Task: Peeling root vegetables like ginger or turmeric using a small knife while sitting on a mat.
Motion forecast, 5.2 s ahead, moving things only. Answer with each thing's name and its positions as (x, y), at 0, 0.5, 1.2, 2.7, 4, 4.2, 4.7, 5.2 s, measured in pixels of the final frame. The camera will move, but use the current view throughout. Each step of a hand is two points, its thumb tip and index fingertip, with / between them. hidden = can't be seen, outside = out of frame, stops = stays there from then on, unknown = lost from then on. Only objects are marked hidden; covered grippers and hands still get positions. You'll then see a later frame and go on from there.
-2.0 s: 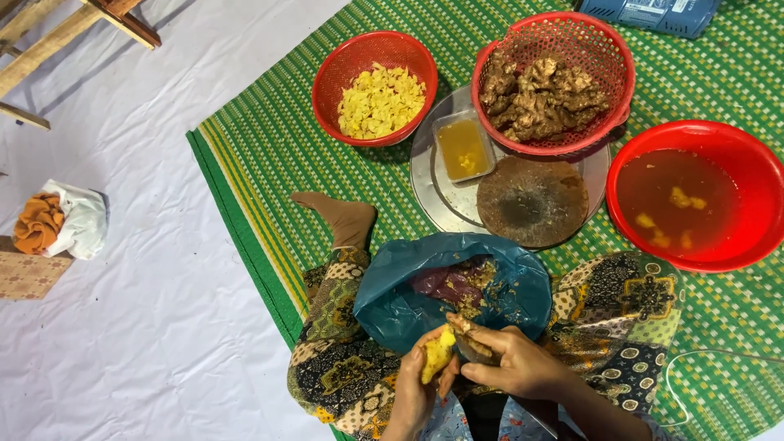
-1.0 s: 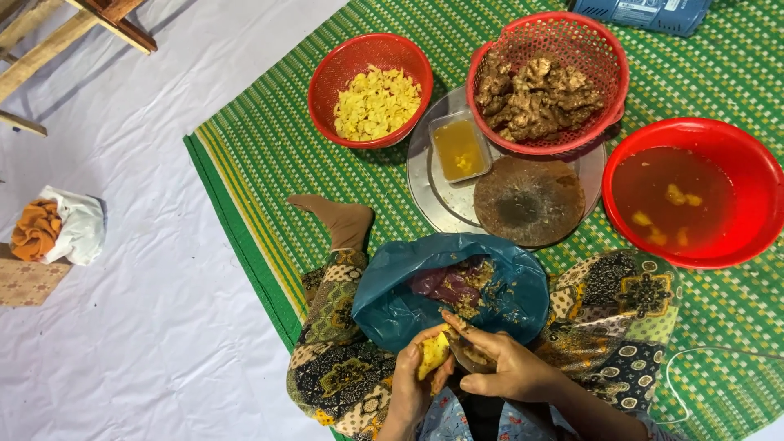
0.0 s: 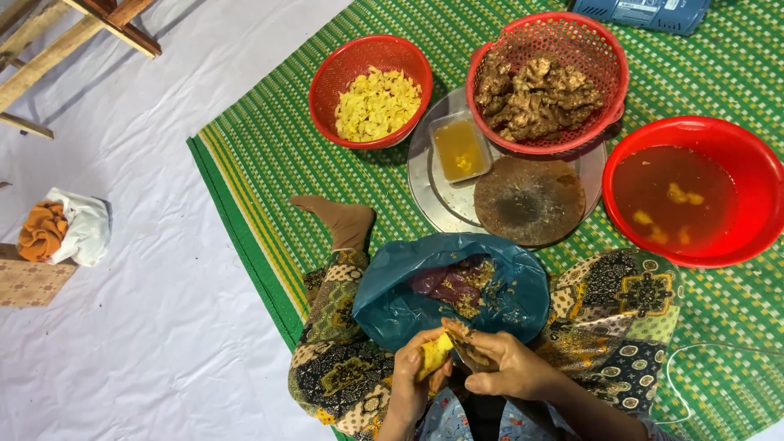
partly peeled yellow ginger piece: (435, 354) (429, 342) (439, 337) (434, 341) (440, 336) (439, 340) (440, 341) (441, 349)
left hand: (417, 347)/(453, 329) (395, 328)/(449, 317) (425, 331)/(444, 312) (410, 322)/(448, 321) (435, 319)/(442, 337) (433, 323)/(441, 342) (432, 323)/(445, 346) (431, 335)/(455, 337)
right hand: (474, 385)/(448, 358) (477, 382)/(454, 355) (458, 396)/(452, 303) (464, 387)/(447, 308) (461, 395)/(448, 308) (464, 394)/(448, 309) (466, 397)/(447, 308) (463, 388)/(444, 324)

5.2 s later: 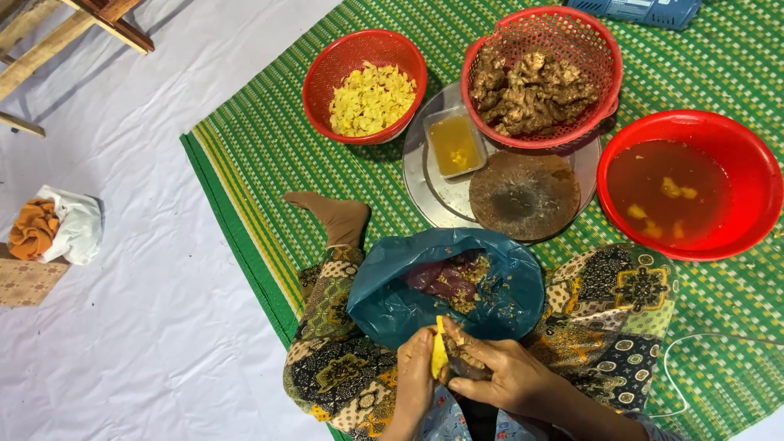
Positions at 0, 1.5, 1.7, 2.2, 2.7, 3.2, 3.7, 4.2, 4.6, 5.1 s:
partly peeled yellow ginger piece: (439, 349) (448, 343) (450, 344) (434, 329) (434, 335) (434, 343) (436, 349) (443, 345) (442, 335) (432, 334)
small knife: (463, 363) (471, 354) (476, 349) (468, 351) (468, 355) (468, 356) (467, 354) (476, 351) stops
left hand: (428, 334)/(452, 337) (438, 340)/(454, 328) (439, 340)/(455, 331) (445, 333)/(449, 318) (448, 342)/(451, 325) (451, 347)/(453, 328) (454, 348)/(450, 331) (450, 352)/(449, 333) (427, 325)/(445, 314) (415, 320)/(438, 309)
right hand: (461, 388)/(441, 324) (472, 378)/(453, 320) (475, 371)/(449, 320) (465, 383)/(439, 338) (465, 385)/(439, 332) (467, 381)/(448, 356) (464, 381)/(438, 338) (481, 376)/(469, 368) (469, 376)/(447, 343) (467, 373)/(446, 326)

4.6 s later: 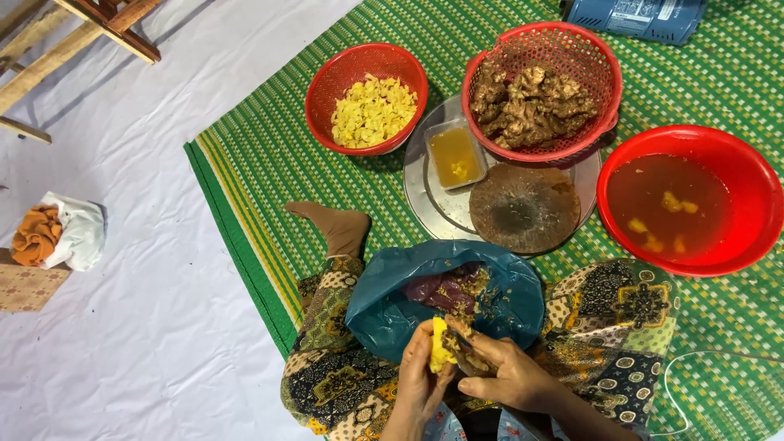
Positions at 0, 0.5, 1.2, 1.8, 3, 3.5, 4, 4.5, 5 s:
partly peeled yellow ginger piece: (441, 345) (431, 344) (438, 342) (440, 342) (447, 352) (434, 350) (435, 349) (438, 352) (441, 365)
small knife: (470, 359) (471, 361) (459, 376) (459, 379) (460, 377) (476, 362) (457, 375) (459, 377) (464, 373)
left hand: (426, 335)/(444, 324) (414, 330)/(437, 318) (421, 332)/(444, 323) (431, 332)/(443, 344) (435, 349)/(457, 349) (419, 332)/(449, 342) (423, 333)/(444, 339) (420, 343)/(446, 337) (427, 353)/(453, 350)
right hand: (467, 387)/(446, 353) (466, 385)/(446, 336) (460, 404)/(447, 314) (459, 408)/(454, 313) (459, 404)/(446, 322) (469, 386)/(452, 339) (456, 405)/(444, 315) (458, 406)/(447, 319) (457, 398)/(444, 326)

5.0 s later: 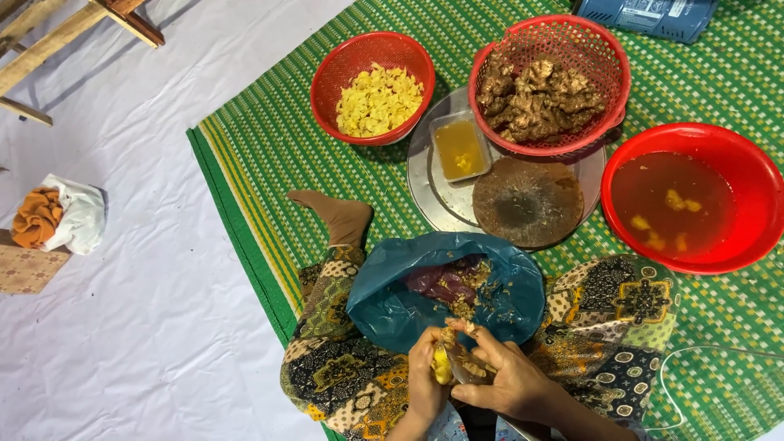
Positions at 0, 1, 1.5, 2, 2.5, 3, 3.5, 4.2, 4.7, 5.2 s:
left hand: (429, 347)/(455, 344) (422, 333)/(450, 339) (421, 340)/(449, 339) (426, 336)/(455, 356) (423, 337)/(450, 346) (424, 344)/(451, 347) (419, 338)/(448, 347) (422, 341)/(451, 347) (439, 365)/(460, 353) (432, 359)/(455, 350)
right hand: (458, 391)/(446, 320) (463, 394)/(445, 321) (458, 394)/(447, 328) (467, 386)/(448, 329) (460, 391)/(442, 327) (463, 386)/(443, 332) (467, 393)/(443, 329) (475, 386)/(448, 346) (471, 379)/(446, 340) (468, 391)/(445, 329)

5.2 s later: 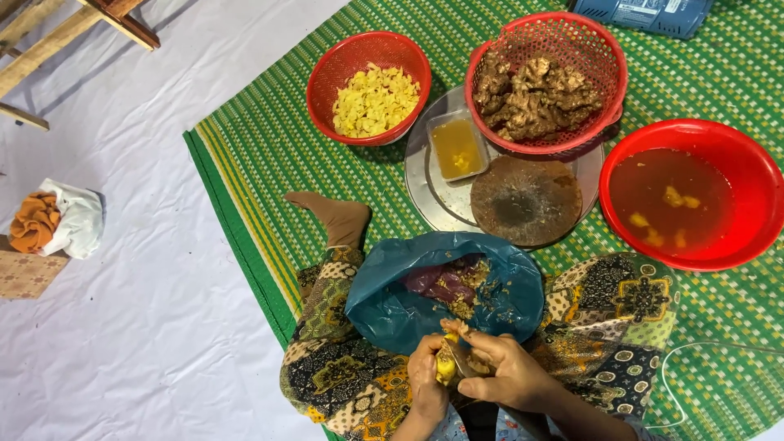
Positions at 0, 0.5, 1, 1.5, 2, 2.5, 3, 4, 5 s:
partly peeled yellow ginger piece: (446, 360) (446, 345) (442, 335) (444, 351) (441, 341) (440, 343) (443, 353) (447, 341) (462, 327)
small knife: (466, 361) (467, 360) (458, 369) (459, 375) (462, 364) (458, 377) (464, 365) (467, 368) (489, 347)
left hand: (431, 358)/(454, 348) (441, 340)/(450, 332) (428, 324)/(447, 328) (433, 337)/(447, 349) (429, 326)/(449, 337) (427, 328)/(443, 343) (432, 336)/(458, 340) (432, 330)/(441, 351) (456, 309)/(465, 323)
right hand: (466, 389)/(443, 327) (466, 383)/(452, 307) (458, 397)/(450, 311) (456, 404)/(450, 323) (458, 390)/(451, 313) (456, 408)/(440, 346) (457, 396)/(446, 334) (459, 394)/(448, 317) (483, 370)/(475, 297)

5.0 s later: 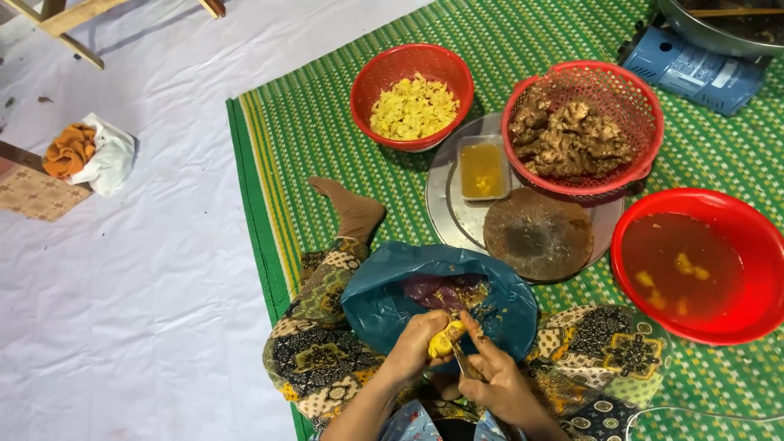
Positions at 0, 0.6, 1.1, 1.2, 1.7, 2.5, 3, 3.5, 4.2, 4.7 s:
small knife: (467, 364) (467, 347) (459, 359) (459, 357) (466, 355) (466, 358) (459, 366) (459, 362) (466, 360) (460, 356)
left hand: (443, 320)/(448, 336) (433, 322)/(451, 336) (435, 318)/(455, 330) (435, 321)/(455, 331) (438, 321)/(453, 351) (433, 317)/(450, 331) (437, 328)/(436, 351) (430, 334)/(443, 356) (441, 324)/(439, 351) (434, 330)/(455, 331)
right hand: (457, 384)/(464, 313) (456, 362)/(451, 325) (451, 378)/(455, 316) (450, 378)/(448, 325) (457, 374)/(450, 343) (458, 377)/(461, 314) (453, 387)/(456, 320) (449, 384)/(449, 373) (454, 380)/(460, 312) (452, 376)/(446, 331)

